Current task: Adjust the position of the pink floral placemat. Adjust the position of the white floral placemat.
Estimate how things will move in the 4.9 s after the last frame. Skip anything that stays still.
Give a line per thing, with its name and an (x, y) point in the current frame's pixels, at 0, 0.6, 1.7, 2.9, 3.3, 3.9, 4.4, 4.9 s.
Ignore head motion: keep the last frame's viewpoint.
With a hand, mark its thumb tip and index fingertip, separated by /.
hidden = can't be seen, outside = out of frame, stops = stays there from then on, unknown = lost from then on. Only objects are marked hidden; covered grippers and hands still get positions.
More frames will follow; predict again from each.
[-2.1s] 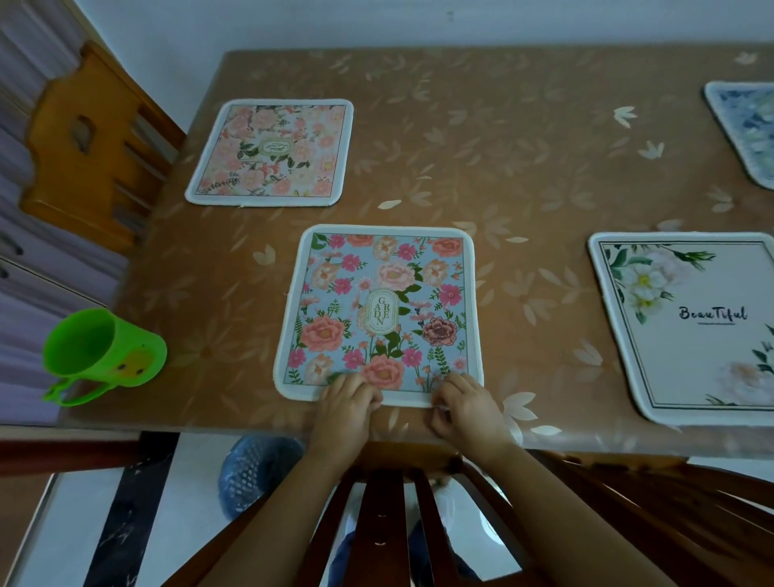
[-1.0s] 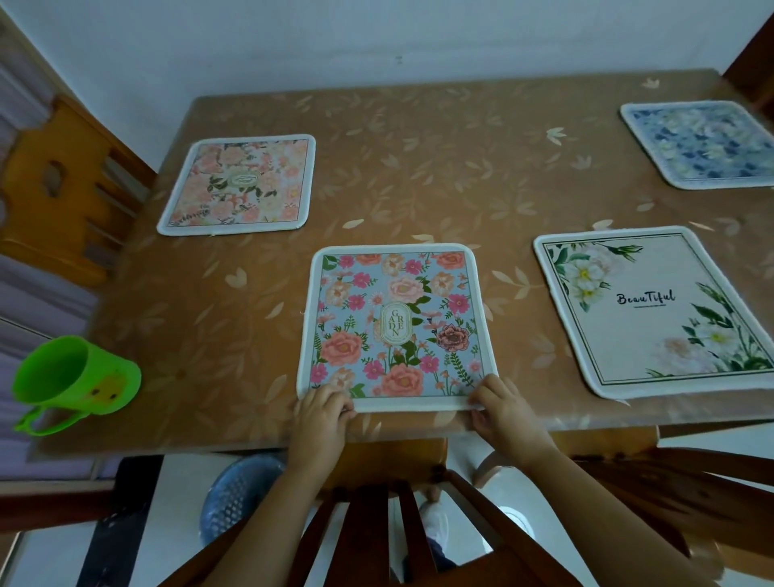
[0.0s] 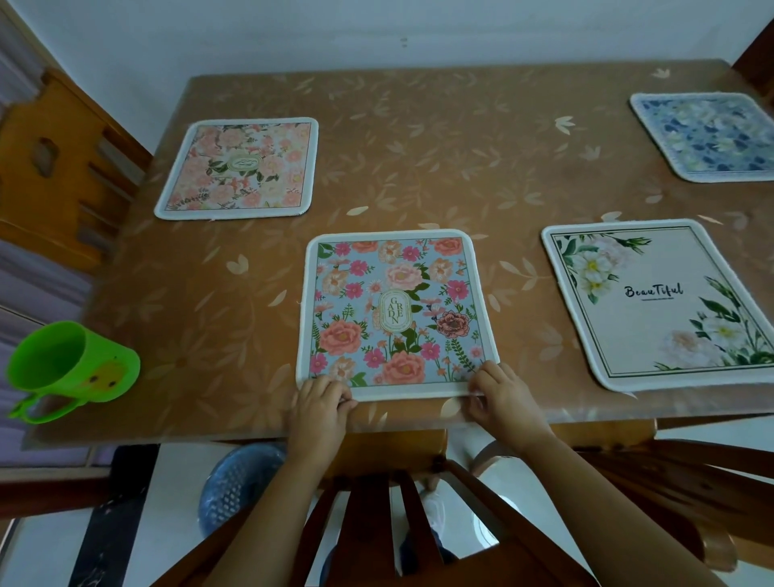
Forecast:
light blue placemat with pink roses: (395, 311) (378, 299) stops
left hand: (351, 406)/(347, 403) (384, 368)/(369, 329) (375, 343)/(356, 307) (621, 363)/(599, 328) (736, 376)/(698, 336) outside outside outside
right hand: (467, 399)/(469, 388) (407, 370)/(410, 324) (414, 346)/(433, 302) (662, 351)/(658, 311) outside/(765, 320) outside outside outside

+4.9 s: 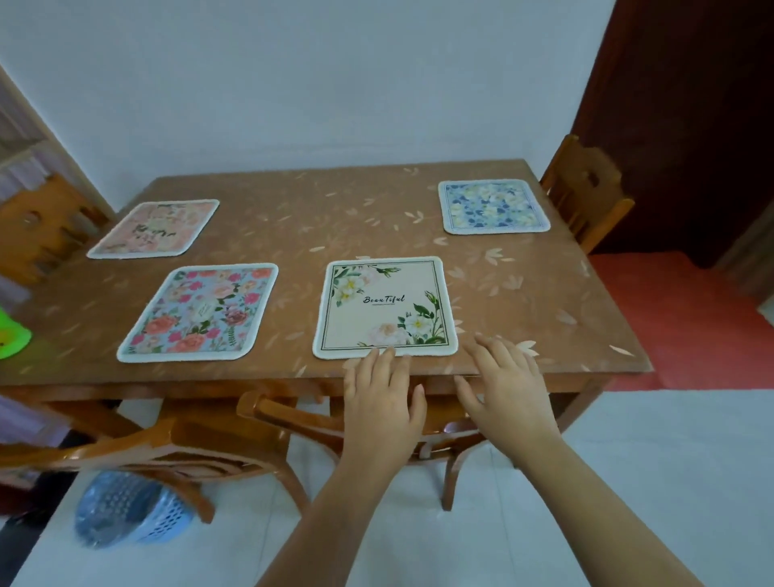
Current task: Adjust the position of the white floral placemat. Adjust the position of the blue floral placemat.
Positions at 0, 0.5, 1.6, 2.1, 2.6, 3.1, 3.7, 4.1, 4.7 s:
left hand: (414, 389)/(403, 362) (577, 354)/(568, 330) (679, 204)/(664, 194) (649, 162)/(626, 161) (612, 162)/(599, 154) (554, 159)/(539, 157) (537, 181)/(521, 183) (534, 203)/(517, 204) (539, 215)/(533, 220)
right hand: (459, 376)/(464, 342) (618, 353)/(626, 325) (708, 199)/(700, 182) (665, 163)/(652, 149) (624, 147)/(613, 134) (560, 143)/(547, 134) (531, 162)/(516, 159) (534, 183)/(521, 180) (530, 191)/(526, 194)

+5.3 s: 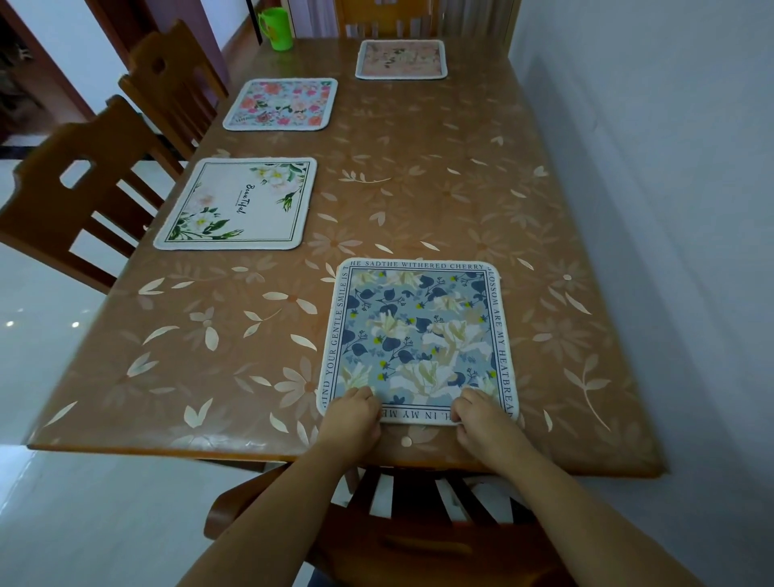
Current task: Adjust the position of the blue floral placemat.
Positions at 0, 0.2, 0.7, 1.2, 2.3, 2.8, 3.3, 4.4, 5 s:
blue floral placemat with lettered border: (417, 335) (408, 334) (403, 334) (402, 334) stops
left hand: (373, 412)/(373, 408) (363, 412)/(363, 408) (358, 410)/(359, 402) (359, 410)/(359, 406) (358, 409)/(359, 404) (358, 405)/(355, 399) (359, 407)/(356, 400) (389, 304)/(386, 274) (370, 320)/(360, 288)
right hand: (463, 415)/(453, 410) (455, 412)/(444, 408) (453, 412)/(446, 406) (462, 411)/(454, 407) (460, 411)/(454, 407) (458, 411)/(451, 407) (456, 411)/(452, 410) (394, 309)/(397, 271) (421, 315)/(431, 284)

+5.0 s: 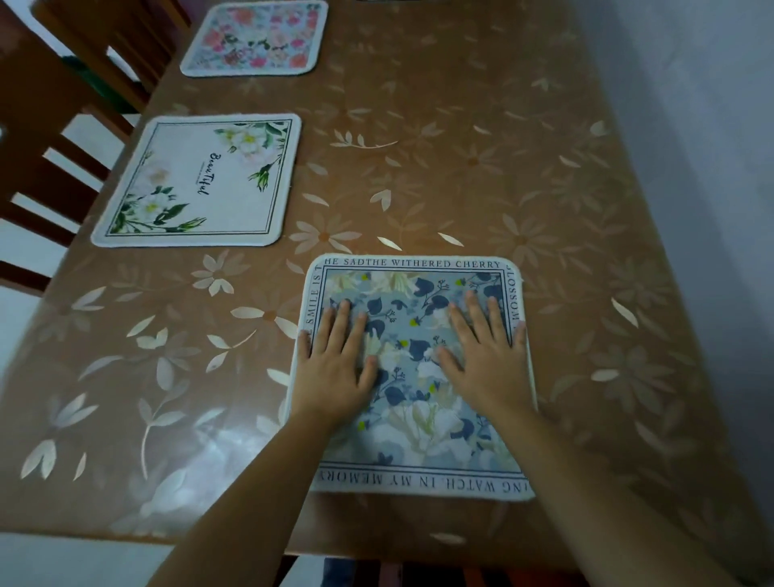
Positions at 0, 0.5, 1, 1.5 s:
left hand: (372, 353)/(358, 306) (373, 433)/(355, 381) (300, 428)/(286, 373) outside
right hand: (439, 343)/(454, 299) (442, 423)/(456, 378) (343, 427)/(353, 381) outside

